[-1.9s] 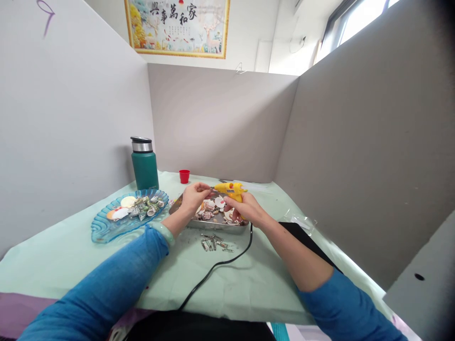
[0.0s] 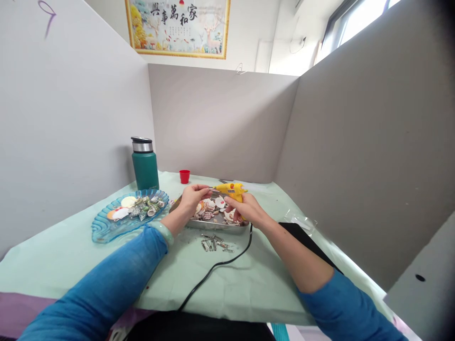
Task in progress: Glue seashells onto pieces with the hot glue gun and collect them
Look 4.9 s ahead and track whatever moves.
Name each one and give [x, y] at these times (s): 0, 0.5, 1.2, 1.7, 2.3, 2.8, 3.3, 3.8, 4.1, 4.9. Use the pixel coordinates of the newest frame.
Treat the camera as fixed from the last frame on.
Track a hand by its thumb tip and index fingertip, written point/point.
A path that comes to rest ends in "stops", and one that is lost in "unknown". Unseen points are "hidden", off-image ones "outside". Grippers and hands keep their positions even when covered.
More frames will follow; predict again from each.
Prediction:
yellow hot glue gun: [233, 190] [233, 190] [232, 191] [232, 191] [232, 191] [231, 191] [231, 192] [231, 192] [231, 193] [217, 214]
right hand: [226, 199]/[225, 201] [225, 199]/[225, 201] [225, 199]/[224, 201] [225, 198]/[224, 201] [224, 199]/[224, 202] [224, 200]/[224, 202] [224, 200]/[225, 203] [223, 200]/[225, 204] [224, 201]/[228, 207] [232, 216]/[231, 215]

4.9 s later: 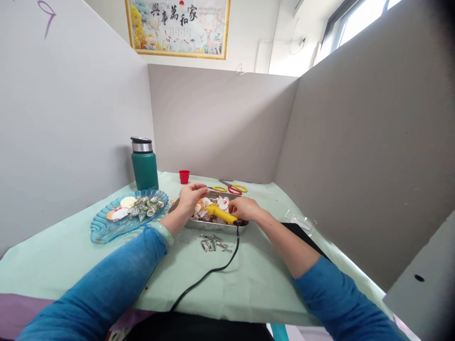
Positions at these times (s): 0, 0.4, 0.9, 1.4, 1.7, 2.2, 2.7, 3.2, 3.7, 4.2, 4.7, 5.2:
metal hair clip: [209, 188] [210, 188] [215, 190] [215, 191] [217, 192] [219, 194] stops
small seashell: hidden [232, 199] [223, 193] stops
left hand: [209, 188]/[205, 187] [210, 188]/[207, 187] [216, 191]/[212, 189] [217, 191]/[212, 190] [219, 193]/[215, 192] [220, 196]/[217, 193] [220, 196]/[216, 194] [220, 197]/[216, 194] [219, 196]/[217, 192] [221, 196]/[218, 192] [224, 200]/[223, 195] [224, 201]/[221, 193]
right hand: [232, 216]/[230, 215] [234, 203]/[233, 201] [224, 194]/[226, 192] [225, 193]/[226, 190] [224, 193]/[227, 193] [222, 196]/[225, 197] [222, 196]/[226, 196] [222, 197]/[225, 196] [222, 199]/[224, 199] [224, 199]/[224, 198] stops

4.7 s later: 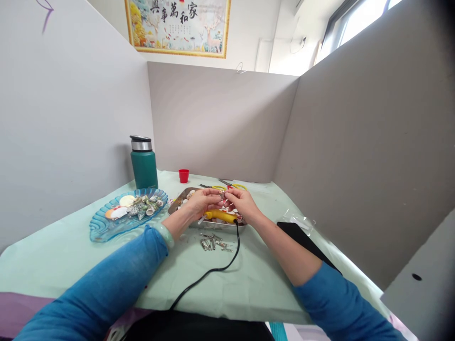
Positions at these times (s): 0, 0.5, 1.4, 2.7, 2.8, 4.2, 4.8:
yellow hot glue gun: [217, 215] [217, 215] [217, 211] [227, 186] stops
metal hair clip: [222, 193] [221, 192] [212, 186] [208, 188] stops
left hand: [224, 200]/[222, 194] [224, 200]/[220, 193] [211, 184]/[208, 184] [207, 187]/[205, 187] stops
right hand: [224, 194]/[222, 197] [226, 197]/[224, 197] [222, 219]/[224, 214] [223, 193]/[225, 198] stops

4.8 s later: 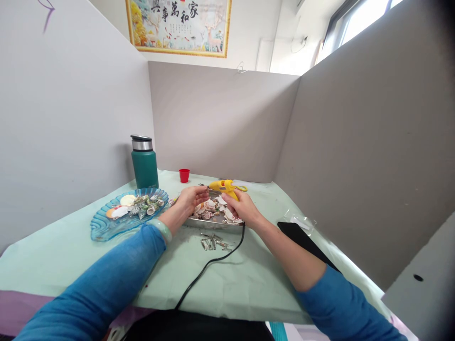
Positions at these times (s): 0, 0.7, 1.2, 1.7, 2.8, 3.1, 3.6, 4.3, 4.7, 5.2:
yellow hot glue gun: [226, 187] [230, 206] [226, 213] stops
right hand: [222, 194]/[227, 200] [231, 215]/[237, 209] [219, 213]/[217, 210] [216, 194]/[216, 196] [216, 188]/[217, 183] [217, 188]/[216, 184] [216, 192]/[215, 183] [215, 191]/[216, 187] [217, 191]/[216, 189] [219, 190]/[217, 189]

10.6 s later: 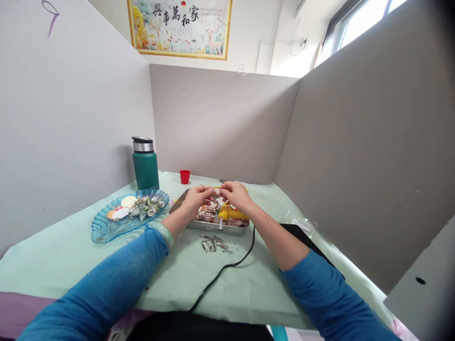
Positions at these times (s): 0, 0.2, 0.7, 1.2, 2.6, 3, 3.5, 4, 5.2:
left hand: [217, 190]/[214, 192] [217, 190]/[215, 192] [217, 191]/[215, 192] [217, 192]/[216, 193] [211, 203]/[213, 201] [213, 192]/[212, 190] [207, 182]/[208, 183] [215, 186]/[214, 182] [216, 189]/[215, 190]

